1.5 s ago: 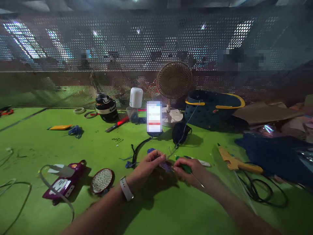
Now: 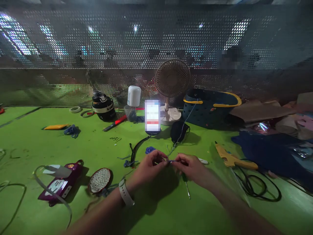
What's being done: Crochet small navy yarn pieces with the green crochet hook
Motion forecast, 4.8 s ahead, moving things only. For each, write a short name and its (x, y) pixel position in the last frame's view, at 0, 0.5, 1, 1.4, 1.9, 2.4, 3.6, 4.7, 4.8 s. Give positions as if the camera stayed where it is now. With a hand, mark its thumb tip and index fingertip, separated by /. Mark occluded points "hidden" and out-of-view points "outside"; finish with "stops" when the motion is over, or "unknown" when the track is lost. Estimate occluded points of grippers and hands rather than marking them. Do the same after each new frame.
small navy crochet piece: (169, 163) (173, 168) (171, 171) (172, 159) (172, 158) (171, 159) (173, 170) (166, 158) (166, 157)
white thread snips: (202, 161) (202, 161) (202, 161) (202, 161) (202, 161) (202, 161) (202, 161) (193, 150) (190, 151)
left hand: (169, 162)/(168, 159) (172, 172)/(169, 170) (172, 168)/(169, 170) (170, 162)/(169, 162) (171, 162)/(169, 159) unknown
right hand: (170, 162)/(172, 168) (178, 167)/(180, 172) (175, 171)/(176, 172) (175, 158)/(177, 159) (175, 156)/(177, 157) (175, 159)/(176, 158) (174, 156)/(182, 171) (195, 156)/(193, 158) (191, 155)/(187, 158)

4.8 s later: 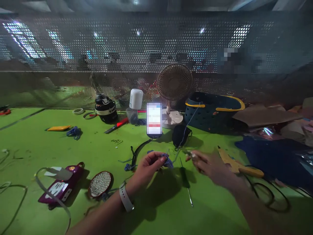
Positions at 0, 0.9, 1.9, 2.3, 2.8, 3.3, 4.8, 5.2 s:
small navy crochet piece: (168, 161) (170, 163) (170, 164) (171, 165) (171, 162) (176, 161) (175, 163) (169, 161)
white thread snips: (193, 155) (179, 164) (178, 164) (178, 164) (186, 157) (189, 158) (191, 158) (181, 178)
left hand: (167, 158)/(166, 157) (168, 162)/(168, 159) (168, 161)/(167, 157) (169, 164)/(169, 161) (169, 163)/(170, 159) (168, 165)/(172, 157) (164, 154)/(169, 165) (171, 163)/(170, 166)
right hand: (193, 160)/(189, 163) (175, 165)/(183, 176) (176, 162)/(183, 175) (176, 163)/(181, 176) (182, 158)/(182, 169) (177, 160)/(181, 166) (179, 158)/(185, 168) (174, 173)/(171, 176)

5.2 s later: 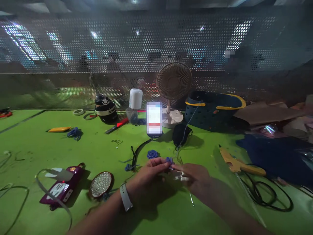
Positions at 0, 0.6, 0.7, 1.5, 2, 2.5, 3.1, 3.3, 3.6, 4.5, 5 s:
small navy crochet piece: (169, 161) (166, 158) (166, 158) (167, 162) (167, 161) (168, 165) (169, 166) (169, 164) (171, 162) (173, 162) (178, 172)
white thread snips: (181, 178) (178, 163) (178, 163) (182, 165) (183, 166) (184, 168) (184, 167) (185, 157) (182, 164) (188, 157) (185, 159)
left hand: (171, 163)/(171, 166) (168, 159)/(162, 149) (168, 159)/(164, 153) (171, 165)/(170, 156) (170, 166)/(170, 156) (173, 169)/(172, 159) (173, 170)/(173, 159) (172, 170)/(172, 158) (171, 165)/(170, 165) (165, 155)/(169, 158) (173, 168)/(171, 172)
right hand: (175, 173)/(172, 176) (176, 164)/(184, 176) (175, 165)/(184, 176) (175, 165)/(182, 177) (176, 165)/(184, 177) (175, 168)/(182, 178) (176, 164)/(186, 177) (182, 158)/(188, 171) (175, 170)/(174, 161) (178, 158)/(181, 164) (178, 163)/(181, 171)

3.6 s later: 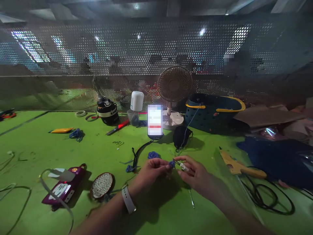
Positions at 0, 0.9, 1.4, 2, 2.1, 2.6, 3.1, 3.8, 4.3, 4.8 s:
small navy crochet piece: (172, 164) (174, 163) (178, 173) (176, 170) (176, 171) (175, 171) (176, 179) (176, 173) (175, 169) (175, 168)
white thread snips: (183, 166) (188, 159) (185, 161) (185, 164) (185, 166) (185, 166) (184, 170) (188, 163) (188, 161) (187, 158)
left hand: (172, 166)/(171, 167) (166, 156)/(170, 159) (174, 169)/(172, 173) (175, 171)/(173, 174) (175, 172)/(173, 175) (175, 174)/(173, 178) (174, 177)/(173, 182) (177, 180)/(174, 182) (174, 174)/(173, 175) (175, 175)/(175, 182)
right hand: (176, 172)/(174, 163) (178, 159)/(182, 166) (178, 165)/(181, 173) (176, 169)/(182, 175) (176, 169)/(182, 175) (176, 170)/(181, 177) (175, 172)/(181, 177) (177, 164)/(180, 171) (177, 162)/(179, 168) (179, 158)/(182, 168)

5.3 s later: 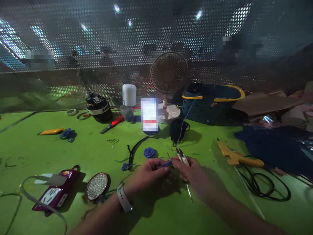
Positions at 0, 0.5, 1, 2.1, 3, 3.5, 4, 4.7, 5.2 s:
small navy crochet piece: (167, 164) (167, 169) (166, 167) (171, 168) (160, 162) (158, 178) (137, 153) (154, 157) (131, 132)
white thread snips: (182, 157) (183, 160) (187, 164) (196, 154) (192, 165) (202, 188) stops
blue crocheted flower: (150, 153) (150, 153) (150, 153) (150, 153) (150, 153) (150, 153) (147, 154) (161, 149) (163, 151)
left hand: (172, 170)/(172, 169) (173, 173)/(173, 176) (173, 171)/(173, 173) (171, 170)/(170, 174) (158, 159)/(160, 160) (156, 175)/(158, 176) (135, 151)/(137, 152) (158, 156)/(155, 153) (134, 129)/(134, 128)
right hand: (171, 158)/(174, 164) (168, 163)/(172, 165) (169, 163)/(171, 165) (177, 151)/(178, 158) (187, 159)/(187, 159) (173, 185)/(178, 189) (153, 164)/(144, 153) (159, 148)/(158, 148) (163, 152)/(161, 148)

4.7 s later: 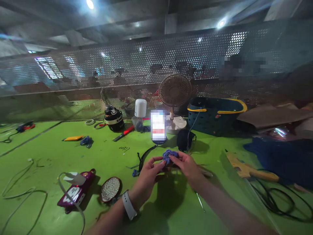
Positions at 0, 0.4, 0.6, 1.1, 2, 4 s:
small navy crochet piece: (164, 163) (142, 140) (143, 142) (146, 145) stops
small blue yarn scrap: (135, 173) (135, 173) (136, 172) (137, 171) hidden (137, 138)
left hand: (167, 161)/(164, 160) (145, 138)/(145, 136) (149, 139)/(149, 136) (140, 172)/(140, 165) (141, 184)/(140, 184) (159, 169)/(160, 161)
right hand: (169, 154)/(167, 155) (171, 159)/(169, 156) (173, 159)/(170, 157) (175, 158)/(172, 155) (170, 161)/(165, 153) (178, 186)/(170, 181)

